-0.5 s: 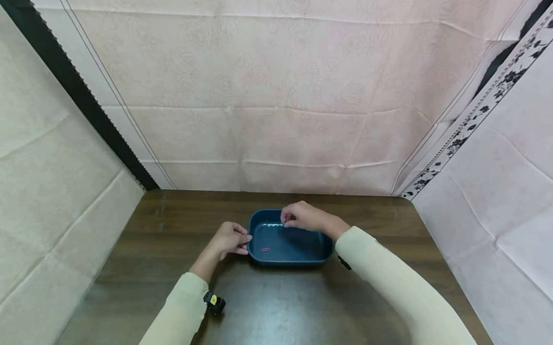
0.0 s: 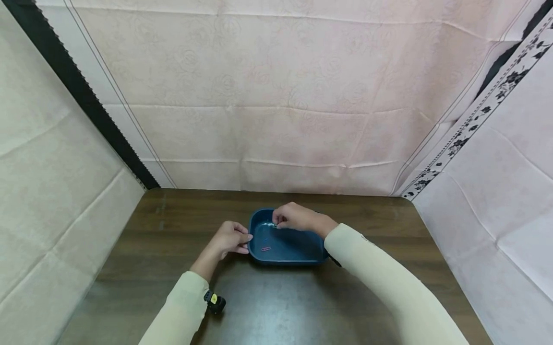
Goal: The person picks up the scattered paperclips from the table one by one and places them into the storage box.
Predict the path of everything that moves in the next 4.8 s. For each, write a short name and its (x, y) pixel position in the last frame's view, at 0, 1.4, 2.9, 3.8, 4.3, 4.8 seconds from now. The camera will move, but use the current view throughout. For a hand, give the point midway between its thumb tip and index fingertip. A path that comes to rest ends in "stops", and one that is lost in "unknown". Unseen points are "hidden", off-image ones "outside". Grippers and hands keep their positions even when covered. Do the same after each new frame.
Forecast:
right hand: (274, 227) (265, 232) (266, 233) (280, 222) (299, 219) (320, 222)

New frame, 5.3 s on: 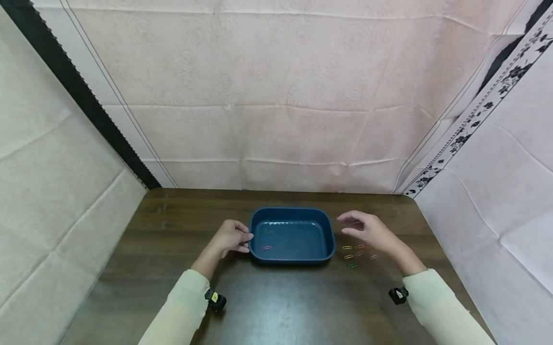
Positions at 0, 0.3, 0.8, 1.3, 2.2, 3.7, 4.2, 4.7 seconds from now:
yellow paperclip: (347, 247) (347, 247) (347, 247) (347, 247) (345, 248) (346, 242) (346, 235) (338, 229)
right hand: (338, 225) (345, 229) (350, 237) (348, 246) (345, 248) (347, 242) (346, 236) (338, 230)

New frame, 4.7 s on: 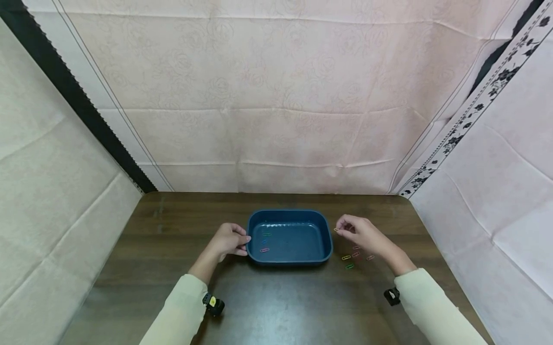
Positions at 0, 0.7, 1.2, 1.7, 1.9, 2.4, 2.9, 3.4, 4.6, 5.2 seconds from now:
yellow paperclip: (335, 230) (317, 226) (306, 227) (295, 228) (290, 229) (282, 235) (279, 240) (277, 245) (280, 251) (280, 250)
right hand: (335, 231) (317, 228) (306, 228) (295, 229) (290, 230) (280, 235) (278, 240) (274, 246) stops

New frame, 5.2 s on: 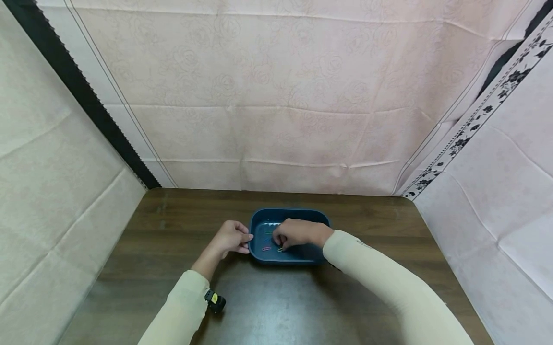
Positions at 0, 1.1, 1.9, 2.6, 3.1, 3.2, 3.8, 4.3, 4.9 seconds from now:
right hand: (278, 248) (290, 235) (320, 228) (343, 231) (354, 237) (355, 239) (358, 247) stops

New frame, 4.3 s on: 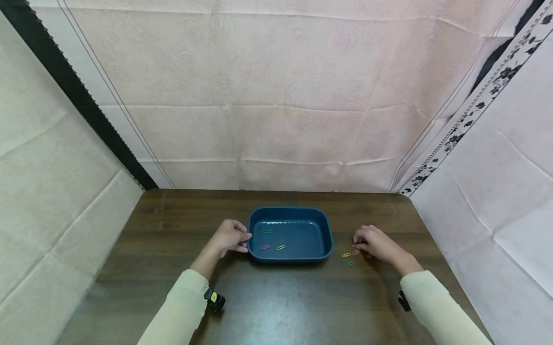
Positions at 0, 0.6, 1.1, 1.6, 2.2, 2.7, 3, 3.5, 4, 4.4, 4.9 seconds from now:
pink paperclip: (355, 245) (356, 246) (356, 246) (355, 245) (351, 233) (343, 221) (333, 217) (321, 216) (306, 221) (293, 223) (284, 228)
right hand: (353, 246) (355, 245) (354, 246) (355, 245) (351, 233) (342, 222) (334, 218) (319, 217) (305, 221) (292, 224) (282, 229)

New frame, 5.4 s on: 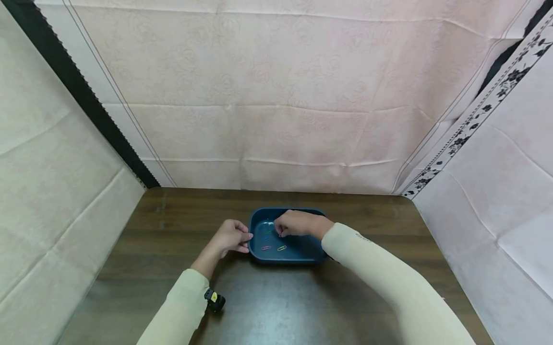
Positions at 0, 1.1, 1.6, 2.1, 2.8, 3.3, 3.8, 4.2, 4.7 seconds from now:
right hand: (278, 236) (273, 242) (274, 242) (275, 238) (280, 225) (297, 223) (320, 221) (336, 224) (351, 228)

